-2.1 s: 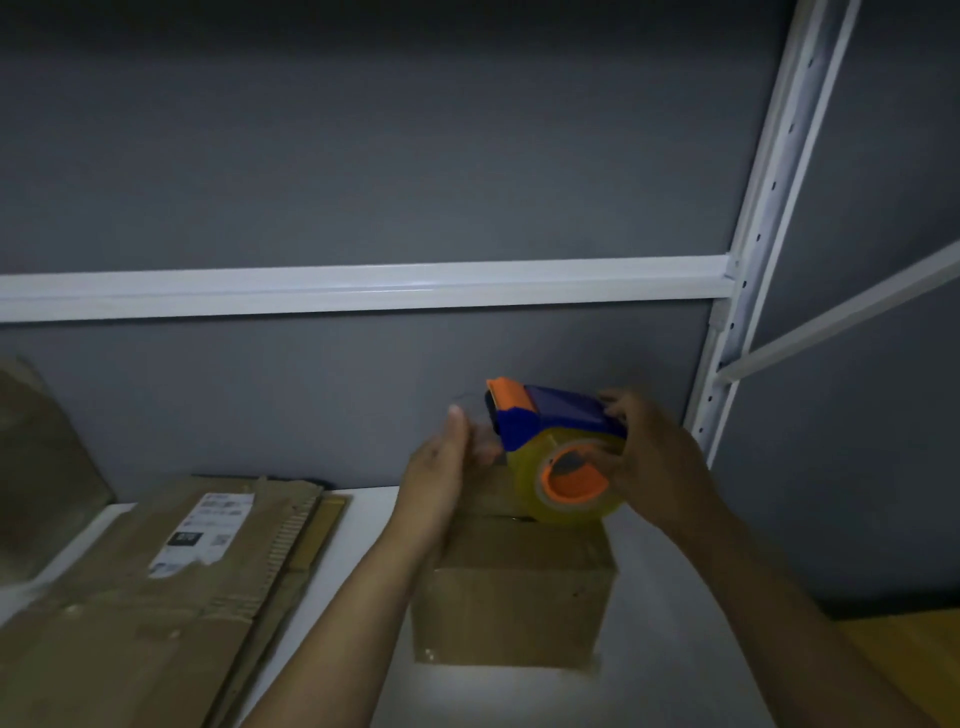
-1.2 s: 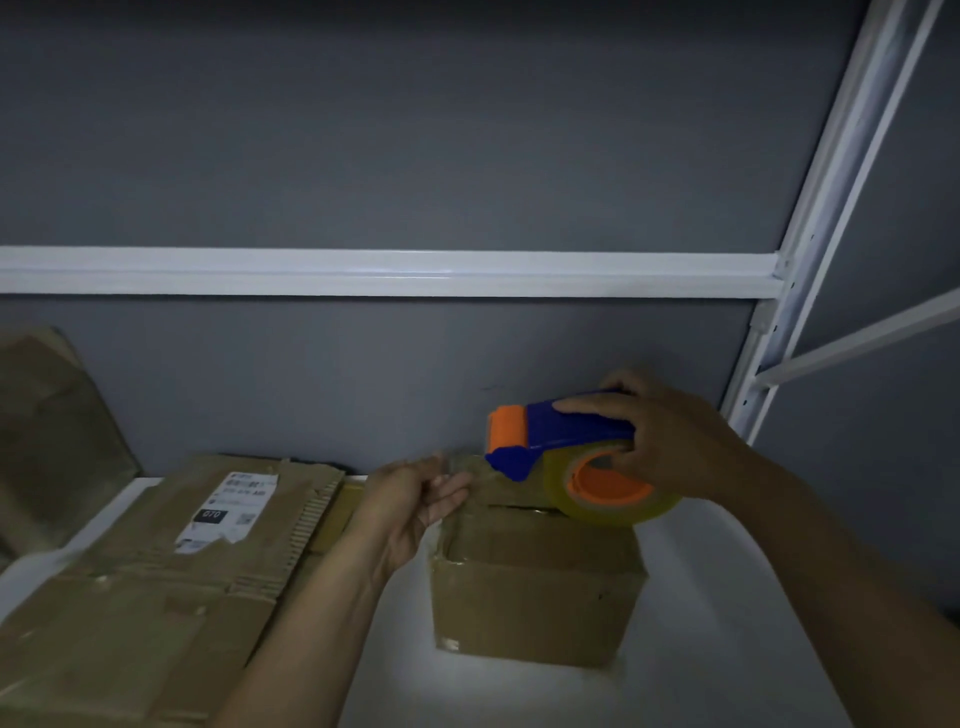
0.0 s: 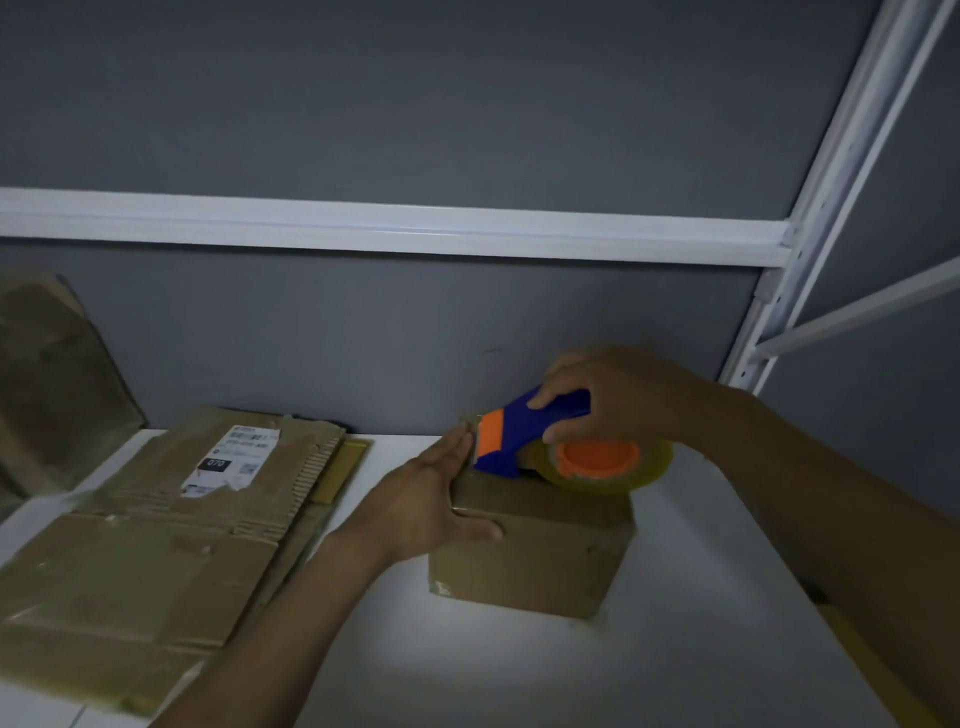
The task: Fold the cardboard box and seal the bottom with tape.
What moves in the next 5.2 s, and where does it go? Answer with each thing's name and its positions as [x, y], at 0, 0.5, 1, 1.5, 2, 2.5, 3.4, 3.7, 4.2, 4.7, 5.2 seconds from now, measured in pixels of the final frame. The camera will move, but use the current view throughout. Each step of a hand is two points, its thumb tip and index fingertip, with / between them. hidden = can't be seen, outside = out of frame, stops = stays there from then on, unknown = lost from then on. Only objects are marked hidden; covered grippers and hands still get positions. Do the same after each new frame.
small brown cardboard box: [531, 533] [528, 516] [546, 515] [535, 508] [532, 504] [545, 510] [506, 512] [511, 513] [490, 506] [482, 502] [505, 487]
blue and orange tape dispenser with tape roll: [578, 441] [675, 441] [693, 480] [716, 504] [673, 546] [735, 597] [697, 597] [692, 596] [692, 596] [692, 596] [678, 598]
left hand: [508, 533]/[472, 414] [500, 524]/[469, 421] [576, 556]/[547, 440] [543, 537]/[523, 431] [612, 563]/[581, 445] [620, 575]/[580, 447] [563, 564]/[561, 451] [568, 555]/[564, 453] [533, 544]/[540, 445] [468, 534]/[441, 428] [535, 520]/[505, 496]
right hand: [541, 436]/[526, 404] [639, 432]/[618, 401] [655, 475]/[639, 442] [682, 479]/[670, 443] [664, 547]/[646, 478] [689, 593]/[680, 523] [705, 541]/[693, 550] [641, 484]/[633, 460] [552, 482]/[576, 451] [514, 502]/[521, 483] [651, 536]/[673, 490]

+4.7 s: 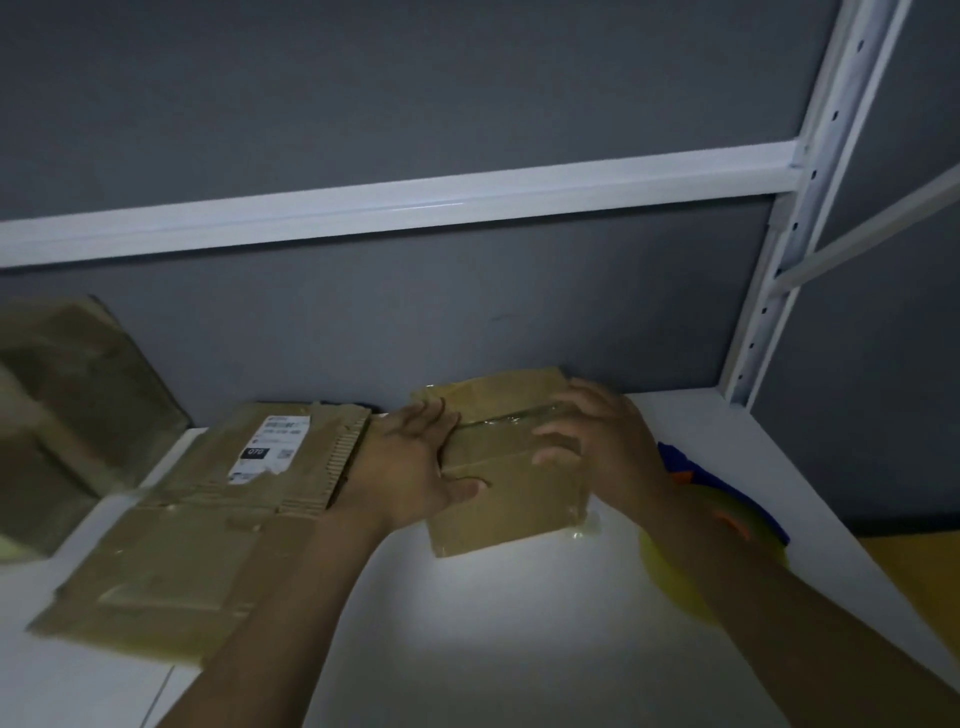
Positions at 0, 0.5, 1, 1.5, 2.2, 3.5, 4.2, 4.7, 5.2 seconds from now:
small brown cardboard box: [499, 461] [521, 445] [570, 456] [593, 452] [565, 451] [558, 439] [558, 439] [556, 432] [530, 425]
blue and orange tape dispenser with tape roll: [713, 528] [703, 536] [742, 490] [771, 460] [742, 483] [768, 482] [704, 426] [696, 426] [688, 422]
left hand: [488, 491]/[455, 397] [553, 474]/[524, 455] [604, 493]/[611, 451] [746, 507]/[697, 424] [616, 497]/[589, 409] [552, 437]/[563, 444] [490, 430]/[506, 465] [580, 458]/[537, 402] [544, 477]/[511, 406]
right hand: [531, 458]/[538, 441] [673, 480]/[694, 434] [744, 472]/[764, 465] [753, 447]/[796, 424] [733, 470]/[768, 445] [716, 478]/[695, 383] [657, 426]/[615, 362] [651, 425]/[609, 361] [645, 421]/[609, 354]

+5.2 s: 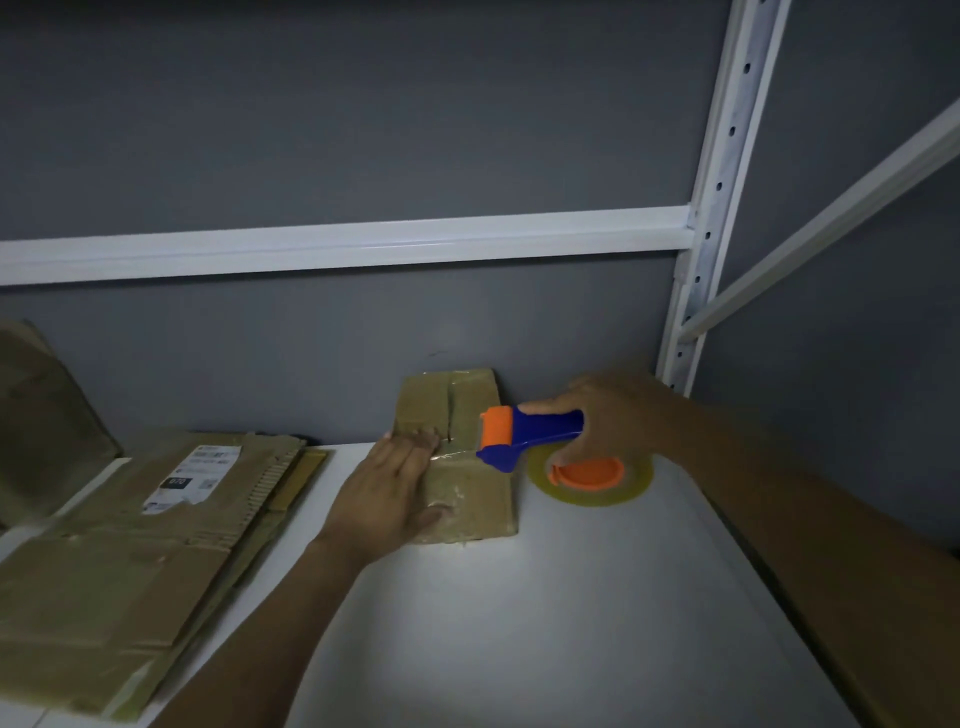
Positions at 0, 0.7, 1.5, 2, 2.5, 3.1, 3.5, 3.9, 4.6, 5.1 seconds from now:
small brown cardboard box: [451, 458] [418, 452] [415, 451] [420, 461] [419, 462] [416, 465] [414, 461] [414, 463] [405, 492] [399, 495]
blue and orange tape dispenser with tape roll: [573, 453] [542, 493] [558, 515] [574, 553] stops
left hand: [456, 508]/[431, 438] [450, 511]/[438, 436] [444, 521]/[438, 436] [439, 514]/[435, 441] [442, 514]/[441, 426] [364, 488]/[380, 444] [389, 471]/[377, 455] [393, 481]/[376, 459] [375, 450]/[374, 411] [359, 470]/[334, 434]
right hand: [545, 453]/[517, 390] [520, 491]/[507, 417] [530, 494]/[520, 455] [548, 480]/[564, 459] [477, 450]/[479, 422] [469, 476]/[452, 430] [441, 469]/[434, 445] [433, 471]/[434, 426] [452, 460]/[443, 453] [442, 477]/[454, 458]

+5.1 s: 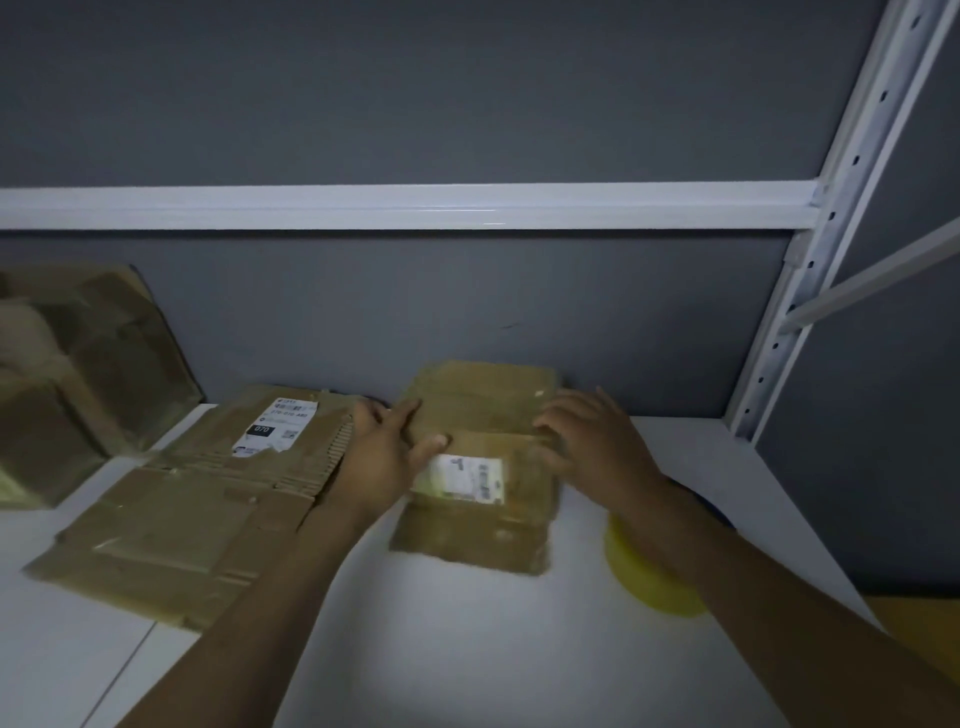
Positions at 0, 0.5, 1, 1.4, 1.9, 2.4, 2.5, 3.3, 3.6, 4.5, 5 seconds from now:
small brown cardboard box: [480, 462] [503, 444] [519, 439] [523, 445] [523, 445] [523, 445] [523, 445] [496, 428] [506, 423] [522, 415] [505, 412]
blue and orange tape dispenser with tape roll: [665, 552] [675, 532] [684, 506] [708, 458] [682, 489] [683, 455] [665, 451] [610, 455] [688, 472] [697, 517] [679, 518]
left hand: [443, 434]/[417, 396] [534, 491]/[496, 448] [612, 467]/[582, 453] [640, 465]/[617, 403] [551, 423]/[565, 439] [440, 407]/[439, 422] [429, 421]/[430, 436] [532, 486]/[501, 401] [516, 490]/[503, 408] [531, 466]/[505, 383] [518, 472]/[503, 388]
right hand: [530, 448]/[539, 431] [630, 471]/[641, 413] [694, 493]/[714, 493] [677, 445]/[703, 352] [637, 485]/[632, 386] [633, 444]/[611, 365] [616, 442]/[589, 369] [562, 445]/[544, 377] [635, 465]/[613, 395] [655, 491]/[652, 482] [556, 412]/[540, 447]

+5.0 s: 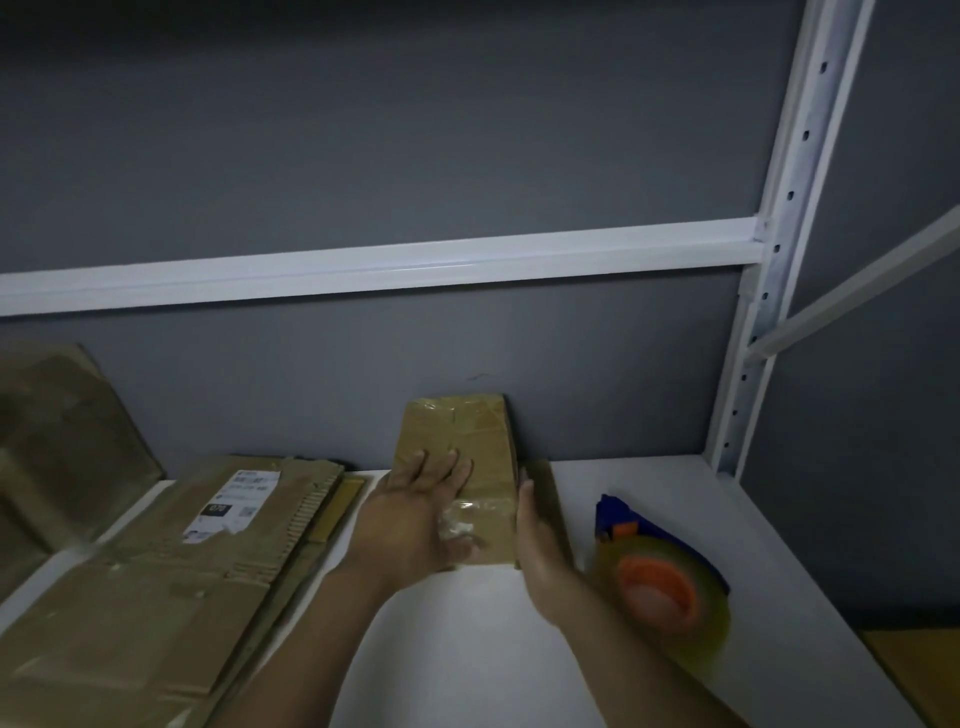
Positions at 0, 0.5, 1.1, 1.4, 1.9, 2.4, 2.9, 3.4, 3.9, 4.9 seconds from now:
small brown cardboard box: [459, 480] [463, 484] [459, 480] [455, 480] [456, 481] [422, 538] [367, 568] [414, 571] [417, 580] [420, 523]
left hand: [484, 539]/[465, 447] [389, 524]/[433, 467] [442, 531]/[436, 479] [462, 510]/[434, 490] [433, 504]/[430, 472] [499, 566]/[514, 526] [406, 579]/[364, 466] [436, 584]/[400, 477] [400, 567]/[360, 488] [369, 514]/[354, 503]
right hand: [521, 469]/[513, 504] [530, 516]/[496, 460] [494, 516]/[489, 467] [465, 502]/[484, 479] [467, 508]/[484, 475] [558, 476]/[525, 465] [481, 496]/[471, 462] [437, 529]/[424, 497] [485, 518]/[505, 463] [525, 498]/[526, 486]

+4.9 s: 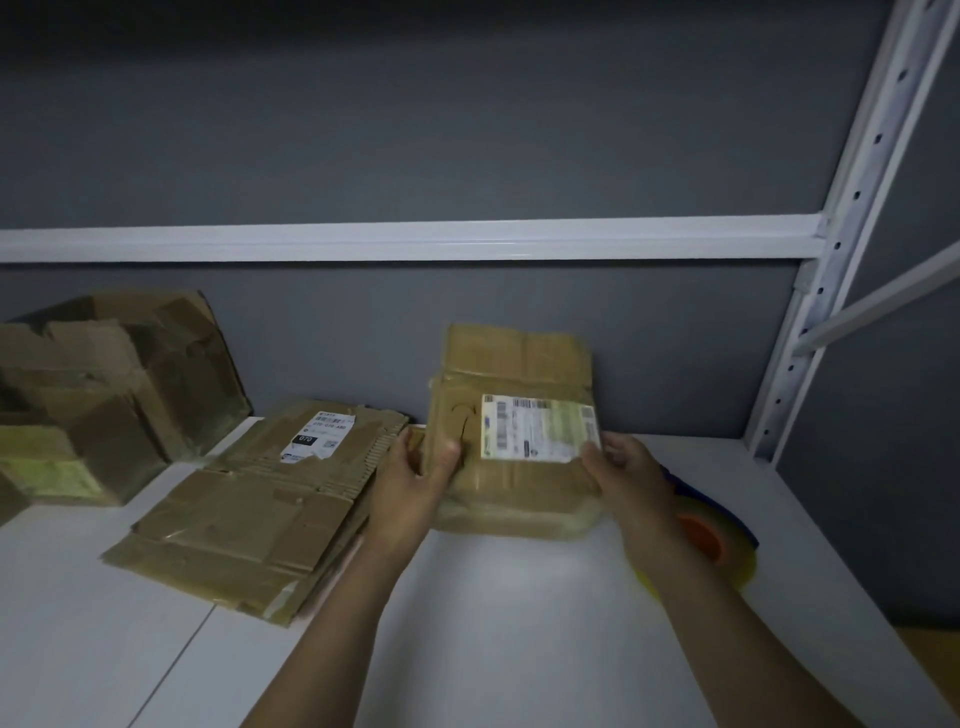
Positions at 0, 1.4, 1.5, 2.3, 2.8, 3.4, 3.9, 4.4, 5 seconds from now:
small brown cardboard box: [514, 435] [524, 504] [526, 484] [527, 485] [530, 486] [534, 485] stops
left hand: [458, 439]/[442, 432] [497, 463]/[451, 431] [487, 441]/[442, 422] [471, 420]/[467, 387] [479, 413]/[484, 423] [468, 409]/[474, 410] [454, 404]/[467, 405] [486, 487]/[437, 397] [498, 507]/[469, 471]
right hand: [584, 443]/[585, 435] [567, 502]/[569, 457] [550, 477]/[564, 461] [546, 430]/[543, 405] [571, 451]/[567, 414] [615, 454]/[608, 466] [639, 571]/[607, 451] [595, 457]/[635, 401] [593, 476]/[596, 475]

